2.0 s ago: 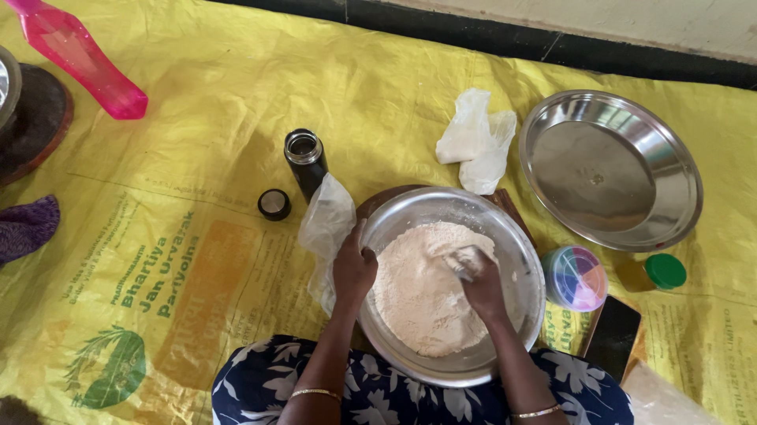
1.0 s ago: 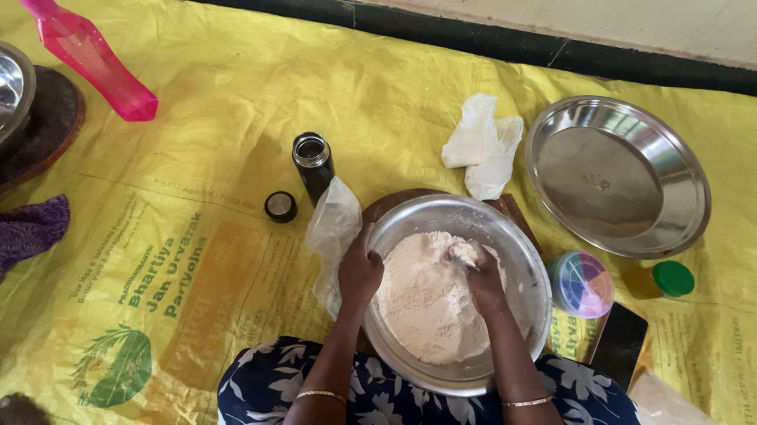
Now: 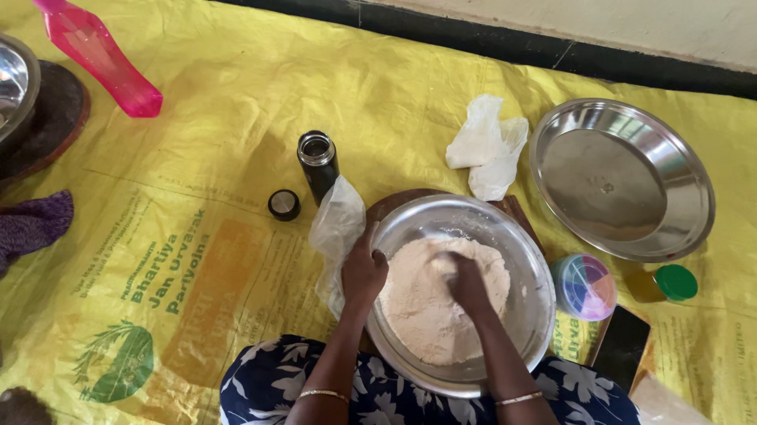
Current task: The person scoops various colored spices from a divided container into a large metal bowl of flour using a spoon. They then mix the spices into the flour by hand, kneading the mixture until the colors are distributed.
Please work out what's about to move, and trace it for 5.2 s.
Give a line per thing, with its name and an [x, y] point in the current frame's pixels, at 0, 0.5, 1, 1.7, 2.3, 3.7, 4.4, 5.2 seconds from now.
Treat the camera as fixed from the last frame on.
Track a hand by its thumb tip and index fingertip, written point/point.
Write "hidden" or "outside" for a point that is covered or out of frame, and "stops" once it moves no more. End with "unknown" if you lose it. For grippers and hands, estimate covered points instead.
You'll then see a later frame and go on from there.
right hand: [445, 280]/[436, 257] [468, 272]/[479, 246] [431, 301]/[422, 288] [482, 288]/[480, 268] [405, 321]/[388, 289] [463, 296]/[455, 265] [479, 285]/[488, 262] [409, 292]/[421, 256]

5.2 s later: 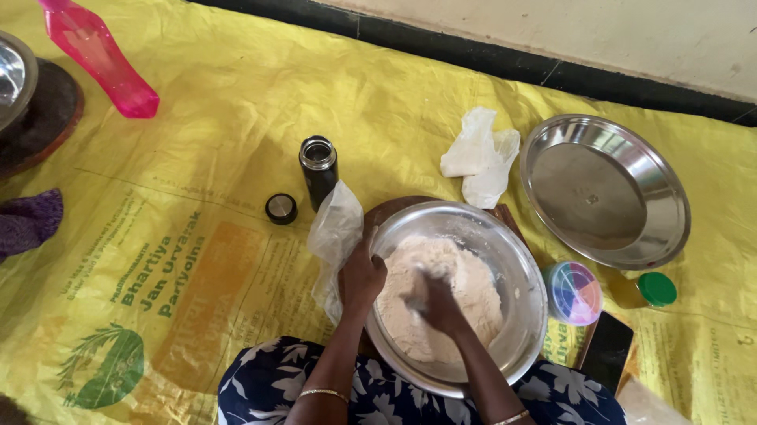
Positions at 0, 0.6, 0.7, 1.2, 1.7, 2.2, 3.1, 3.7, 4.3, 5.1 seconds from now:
right hand: [404, 295]/[417, 260] [458, 282]/[462, 264] [458, 277]/[466, 266] [458, 275]/[466, 271] [459, 274]/[464, 271] [459, 279]/[465, 272] [453, 294]/[447, 271] [392, 310]/[390, 284] [422, 285]/[424, 254] [418, 305]/[425, 263]

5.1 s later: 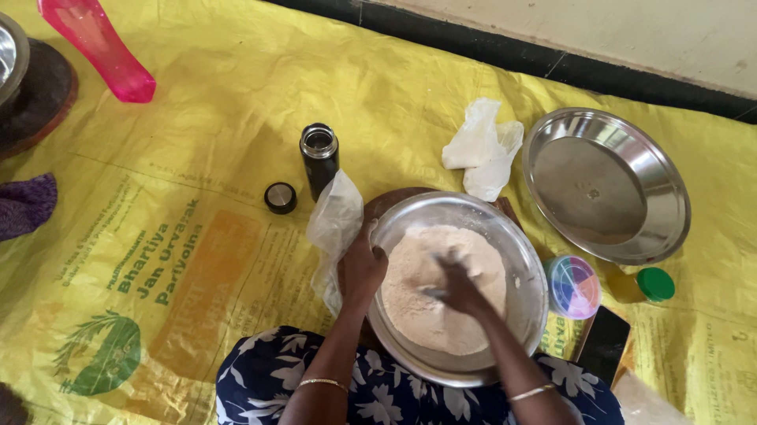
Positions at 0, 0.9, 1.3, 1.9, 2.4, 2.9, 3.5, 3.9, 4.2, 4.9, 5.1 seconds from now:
right hand: [419, 297]/[426, 254] [402, 269]/[406, 229] [457, 292]/[450, 287] [433, 328]/[410, 313] [422, 337]/[438, 291] [415, 281]/[429, 247] [472, 282]/[470, 258] [441, 247]/[443, 228] [381, 310]/[379, 278] [415, 268]/[405, 255] [451, 265]/[453, 247]

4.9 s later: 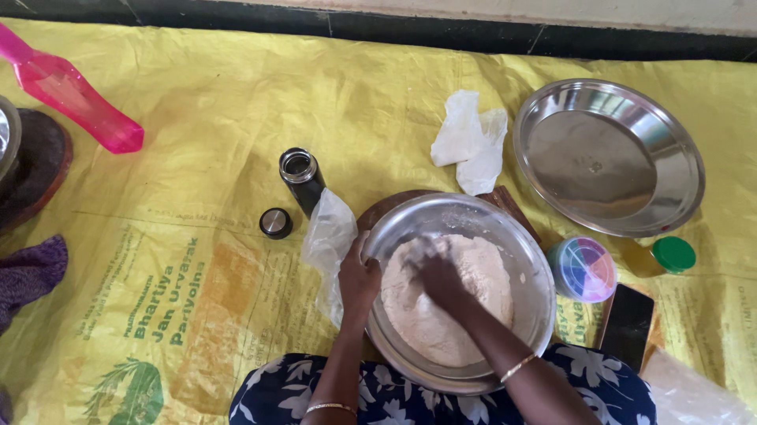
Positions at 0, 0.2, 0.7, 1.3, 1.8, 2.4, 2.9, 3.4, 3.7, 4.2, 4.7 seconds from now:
right hand: [420, 274]/[408, 262] [456, 265]/[456, 246] [419, 307]/[404, 295] [477, 292]/[490, 285] [475, 265]/[476, 254] [483, 296]/[458, 277] [396, 329]/[381, 292] [459, 268]/[460, 245] [404, 334]/[393, 298] [431, 321]/[440, 262] [462, 291]/[450, 267]

